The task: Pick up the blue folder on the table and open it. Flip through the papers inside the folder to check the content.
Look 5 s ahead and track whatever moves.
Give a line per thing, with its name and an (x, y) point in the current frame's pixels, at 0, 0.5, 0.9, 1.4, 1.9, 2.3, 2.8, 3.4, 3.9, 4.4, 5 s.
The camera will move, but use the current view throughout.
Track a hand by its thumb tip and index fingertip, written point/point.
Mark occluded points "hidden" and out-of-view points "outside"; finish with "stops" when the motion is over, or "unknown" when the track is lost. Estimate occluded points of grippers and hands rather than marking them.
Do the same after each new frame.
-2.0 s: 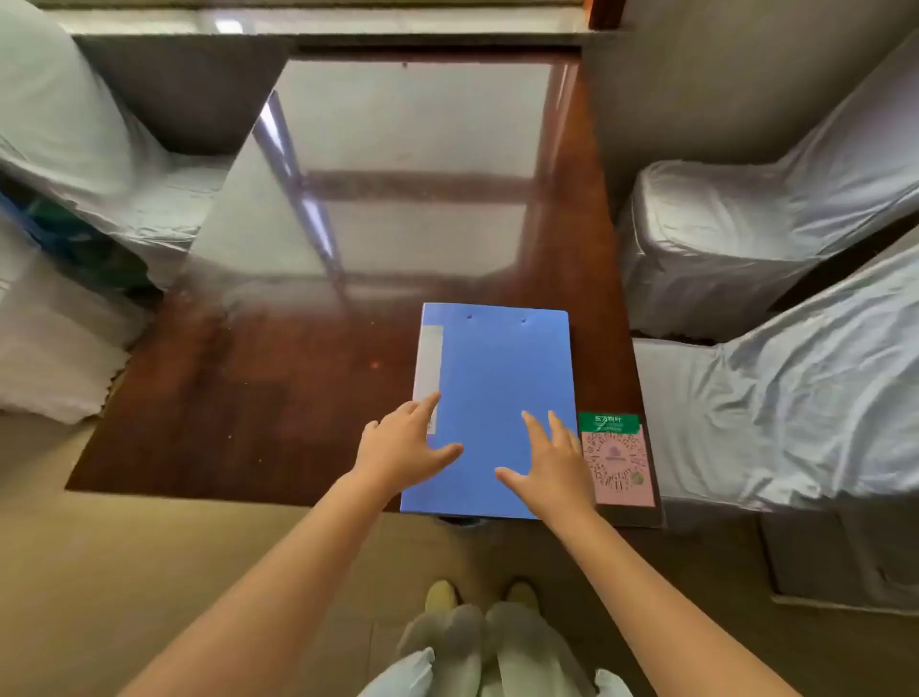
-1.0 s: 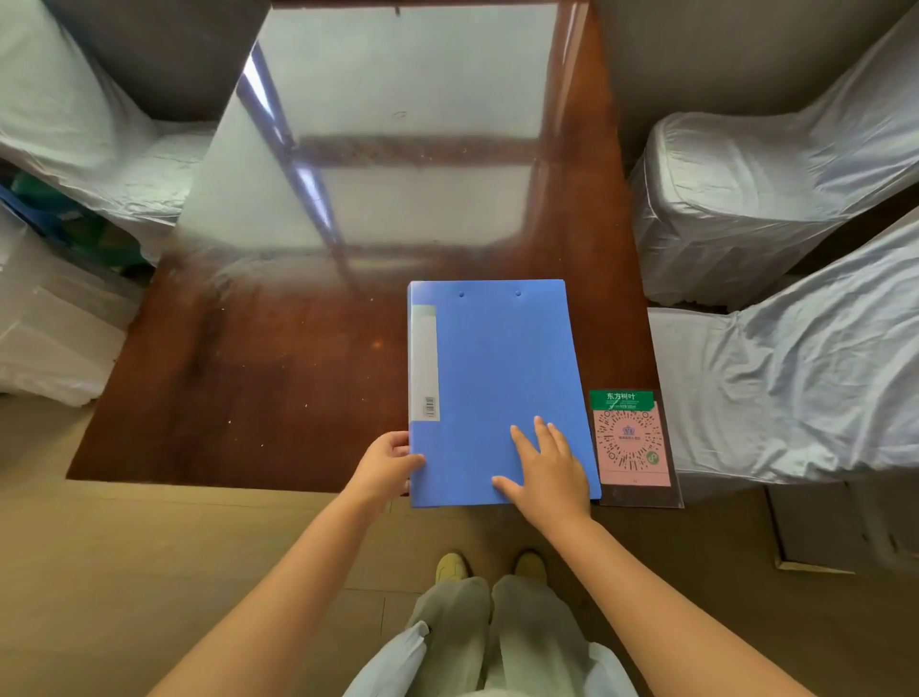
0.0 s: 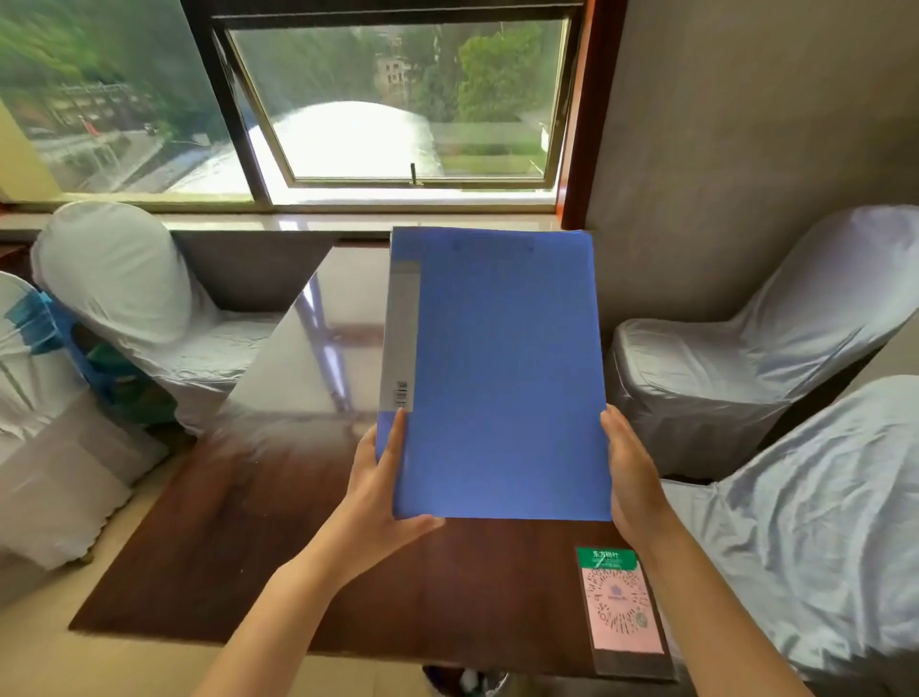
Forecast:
blue folder: (495, 374) (458, 384) (428, 380) (412, 361) (413, 359) (425, 358) (404, 345) (395, 358) (407, 359) (413, 366) (397, 362)
clipped drink menu sheets: hidden (513, 391) (550, 373) (557, 353) (537, 343) (488, 350) (465, 343) (448, 347) (460, 348) (481, 360) (443, 353)
left hand: (443, 517)/(396, 404) (363, 452)/(383, 404) (410, 492)/(415, 475) (418, 503)/(412, 462) (435, 495)/(431, 453) (360, 565)/(323, 543) (407, 492)/(406, 441) (398, 503)/(402, 461) (405, 508)/(405, 461) (416, 513)/(430, 478) (388, 509)/(396, 468)
right hand: (596, 411)/(567, 395) (590, 425)/(597, 401) (635, 413)/(638, 378) (646, 434)/(687, 351) (512, 402)/(537, 343) (353, 516)/(342, 407) (675, 485)/(664, 392) (639, 422)/(636, 397) (500, 418)/(496, 439) (381, 495)/(378, 426) (668, 485)/(660, 421)

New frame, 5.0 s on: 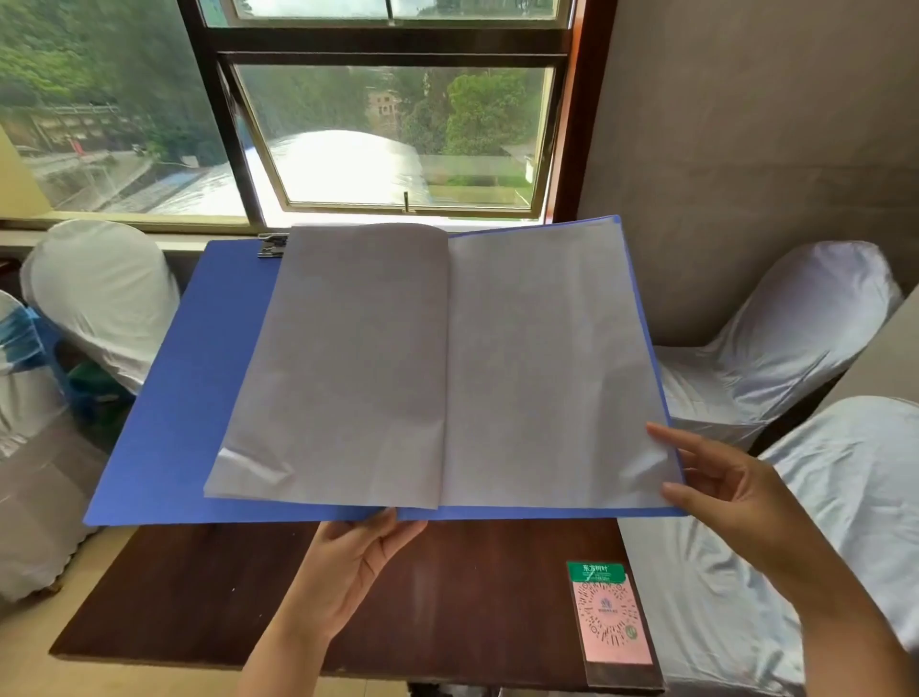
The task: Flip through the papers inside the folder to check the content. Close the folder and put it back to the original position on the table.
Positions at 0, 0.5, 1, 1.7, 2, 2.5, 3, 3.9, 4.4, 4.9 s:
blue folder: (402, 377) (398, 380) (401, 380) (430, 390) (427, 389) (417, 390) (400, 376) (412, 381) (471, 401) (478, 510)
clipped drink menu sheets: (447, 368) (448, 371) (451, 371) (489, 377) (491, 381) (468, 379) (456, 374) (441, 370) hidden hidden
left hand: (392, 516)/(400, 477) (395, 520)/(403, 481) (399, 521)/(407, 486) (428, 528)/(434, 479) (415, 534)/(424, 481) (408, 526)/(409, 472) (391, 524)/(386, 463) (367, 456)/(371, 463) (371, 470)/(392, 470) (392, 551)/(407, 559)
right hand: (653, 489)/(645, 430) (648, 447)/(648, 434) (621, 433)/(613, 410) (402, 506)/(402, 429) (388, 515)/(373, 447) (659, 469)/(648, 421) (633, 467)/(645, 414) (593, 459)/(600, 401) (587, 443)/(564, 427) (560, 563)/(560, 554)

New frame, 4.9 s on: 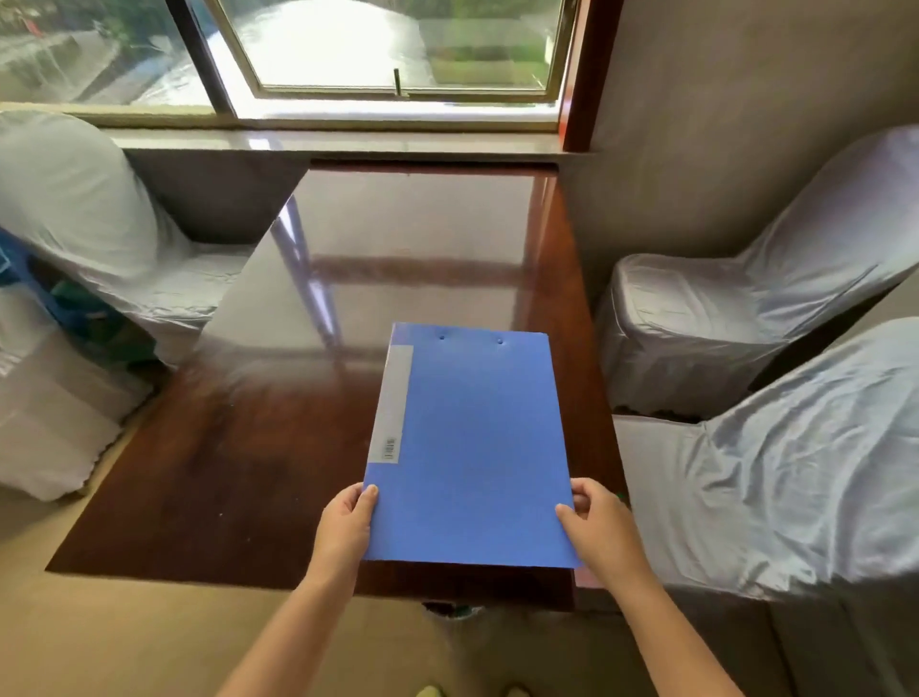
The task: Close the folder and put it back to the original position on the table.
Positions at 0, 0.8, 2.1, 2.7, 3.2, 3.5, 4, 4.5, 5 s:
blue folder: (470, 443) (475, 469) (482, 475) stops
pink and green QR code card: (584, 578) (584, 578) (584, 578) (584, 578) (598, 527) (600, 530) (599, 534) stops
left hand: (373, 486)/(390, 494) (401, 520)/(382, 495) (421, 612)/(435, 555) (420, 612)/(434, 560) (417, 610)/(433, 558) stops
right hand: (554, 501)/(554, 492) (546, 523)/(566, 512) (548, 611)/(543, 549) (552, 595)/(550, 544) (630, 569)/(648, 558) (635, 569)/(648, 563) (637, 569)/(647, 567) (638, 574)/(647, 569) (626, 638)/(622, 597)

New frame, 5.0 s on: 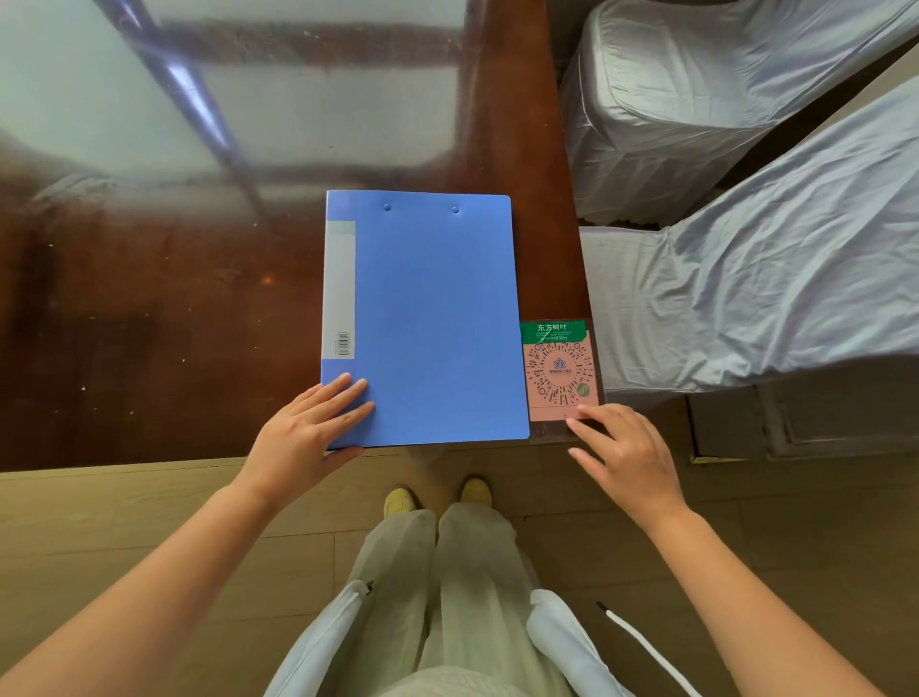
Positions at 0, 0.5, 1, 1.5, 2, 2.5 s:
right hand: (579, 455)/(578, 419) (581, 442)/(578, 411) (581, 435)/(579, 409) (580, 437)/(579, 409) (492, 446)/(489, 408) (496, 445)/(492, 401)

